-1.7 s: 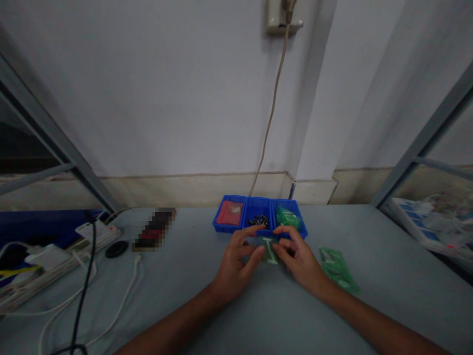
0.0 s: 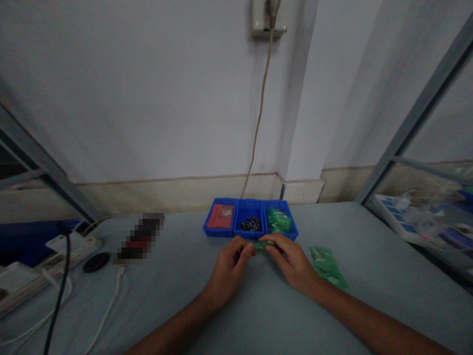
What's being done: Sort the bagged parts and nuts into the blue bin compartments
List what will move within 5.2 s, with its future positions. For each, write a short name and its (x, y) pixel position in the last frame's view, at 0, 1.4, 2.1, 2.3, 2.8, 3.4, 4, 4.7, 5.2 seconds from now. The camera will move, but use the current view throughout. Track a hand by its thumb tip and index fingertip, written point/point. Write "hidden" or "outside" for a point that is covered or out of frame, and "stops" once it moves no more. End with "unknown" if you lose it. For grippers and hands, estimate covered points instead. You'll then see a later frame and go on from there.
small green plastic bag of parts: (260, 245) (255, 252) (259, 247) (257, 247) (262, 248) (258, 245) (258, 249) (276, 236) (280, 223)
left hand: (252, 245)/(254, 256) (251, 245)/(259, 245) (255, 247)/(250, 259) (251, 242)/(250, 255) (256, 256)/(262, 244) (256, 249)/(251, 257) (248, 246)/(257, 247) (254, 247)/(255, 248) (254, 248)/(256, 250)
right hand: (267, 247)/(260, 242) (265, 254)/(262, 254) (270, 245)/(265, 245) (268, 249)/(261, 245) (269, 245)/(270, 232) (266, 254)/(262, 250) (270, 249)/(262, 248) (278, 238)/(272, 235) (279, 231)/(274, 228)

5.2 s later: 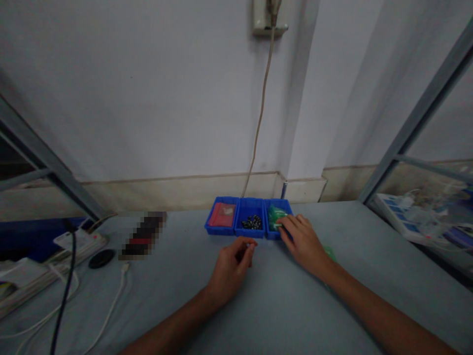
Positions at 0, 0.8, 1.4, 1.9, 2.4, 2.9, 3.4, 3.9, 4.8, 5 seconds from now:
small green plastic bag of parts: (330, 253) (325, 261) (322, 264) (264, 258) (250, 258) (255, 252) (260, 251) (255, 244) (258, 250) (258, 250)
small green plastic bag of parts: (331, 277) (331, 277) (336, 282) (312, 277) (290, 272) (268, 267) stops
left hand: (255, 246)/(257, 248) (254, 247)/(258, 249) (257, 251)/(260, 253) (256, 249)/(260, 247) (252, 247)/(258, 243) (256, 249)/(256, 251) (251, 247)/(261, 250) (253, 250)/(250, 236) (253, 251)/(253, 237) (253, 251)/(254, 239)
right hand: (280, 229)/(275, 227) (285, 236)/(276, 231) (318, 272)/(312, 252) (273, 260)/(269, 252) (265, 259)/(254, 254) (269, 255)/(262, 252) (270, 249)/(268, 256) (267, 251)/(265, 239) (268, 250)/(267, 237) (269, 251)/(267, 245)

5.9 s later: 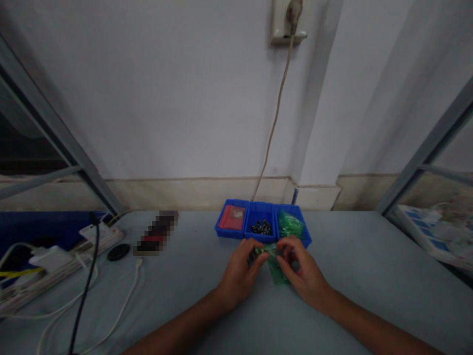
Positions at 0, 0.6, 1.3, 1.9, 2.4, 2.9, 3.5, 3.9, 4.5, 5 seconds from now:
left hand: (266, 253)/(265, 256) (271, 257)/(263, 262) (268, 252)/(260, 240) (270, 265)/(274, 249) (264, 251)/(256, 240) (261, 254)/(265, 248) (260, 247)/(261, 255) (258, 246)/(263, 252) (264, 252)/(262, 262) (259, 248)/(262, 250)
right hand: (281, 256)/(276, 247) (281, 258)/(273, 251) (275, 263)/(269, 253) (283, 249)/(286, 242) (280, 257)/(274, 251) (281, 254)/(279, 259) (282, 253)/(277, 241) (282, 250)/(283, 261) (283, 251)/(279, 255) (283, 249)/(288, 263)

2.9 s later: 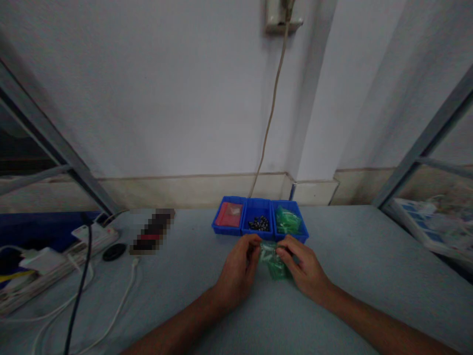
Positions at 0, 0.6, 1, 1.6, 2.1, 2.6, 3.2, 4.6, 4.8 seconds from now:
small green plastic bag of parts: (270, 252) (265, 242) (273, 247) (270, 247) (272, 248) (265, 246) (272, 251) (267, 248) (268, 254)
left hand: (258, 251)/(262, 244) (257, 244)/(259, 252) (255, 243)/(260, 249) (261, 248)/(260, 258) (256, 245)/(259, 246) (259, 244)/(256, 257) (263, 255)/(267, 244) (258, 244)/(258, 256) (257, 243)/(261, 255)
right hand: (278, 251)/(276, 255) (279, 249)/(274, 237) (279, 246)/(281, 257) (280, 247)/(276, 251) (280, 245)/(285, 259) (278, 250)/(273, 236) (277, 250)/(281, 266) (276, 256)/(268, 238) (274, 256)/(273, 259)

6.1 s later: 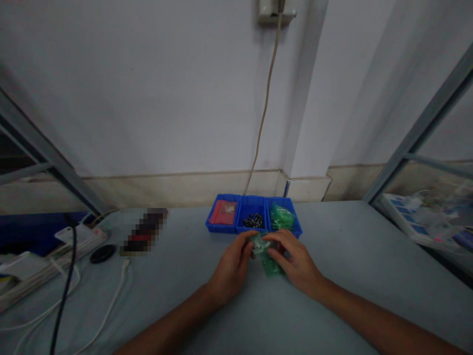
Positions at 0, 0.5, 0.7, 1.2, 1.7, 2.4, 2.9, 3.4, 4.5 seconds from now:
small green plastic bag of parts: (260, 247) (266, 252) (267, 256) (262, 243) (264, 253) (261, 247) (266, 248) (259, 243) (264, 250)
left hand: (252, 244)/(257, 235) (256, 256)/(264, 236) (257, 256)/(265, 246) (257, 246)/(257, 255) (258, 257)/(265, 236) (255, 248)/(255, 238) (253, 248)/(255, 228) (255, 242)/(251, 253) (259, 253)/(262, 253)
right hand: (269, 249)/(263, 242) (272, 242)/(277, 257) (272, 244)/(279, 261) (270, 252)/(266, 232) (269, 250)/(276, 262) (272, 252)/(265, 239) (271, 247)/(278, 259) (272, 248)/(266, 234) (275, 247)/(277, 269)

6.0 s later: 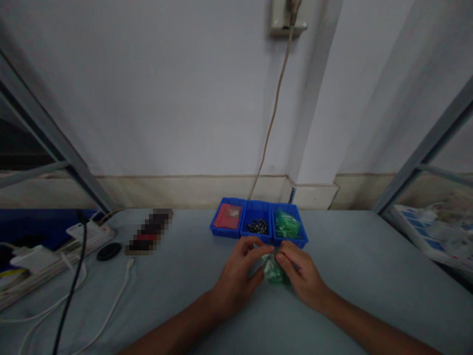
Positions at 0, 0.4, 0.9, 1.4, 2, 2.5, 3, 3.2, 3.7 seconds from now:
small green plastic bag of parts: (272, 265) (263, 251) (267, 262) (266, 257) (285, 237) (286, 216) hidden hidden hidden
small green plastic bag of parts: (279, 278) (279, 278) (279, 278) (279, 278) (279, 278) (269, 282) (256, 261) (259, 255) (262, 259)
left hand: (261, 265)/(272, 249) (259, 252)/(254, 262) (265, 264)/(270, 250) (262, 251)/(262, 265) (269, 263)/(276, 261) (276, 294)/(276, 274) (258, 256)/(270, 249) (262, 257)/(260, 239) (264, 255)/(259, 247)
right hand: (277, 254)/(279, 269) (276, 260)/(269, 245) (274, 256)/(279, 273) (267, 270)/(266, 253) (290, 239)/(286, 230) (288, 205)/(284, 204) (279, 239)/(269, 232) (273, 258)/(267, 246) (274, 263)/(266, 249)

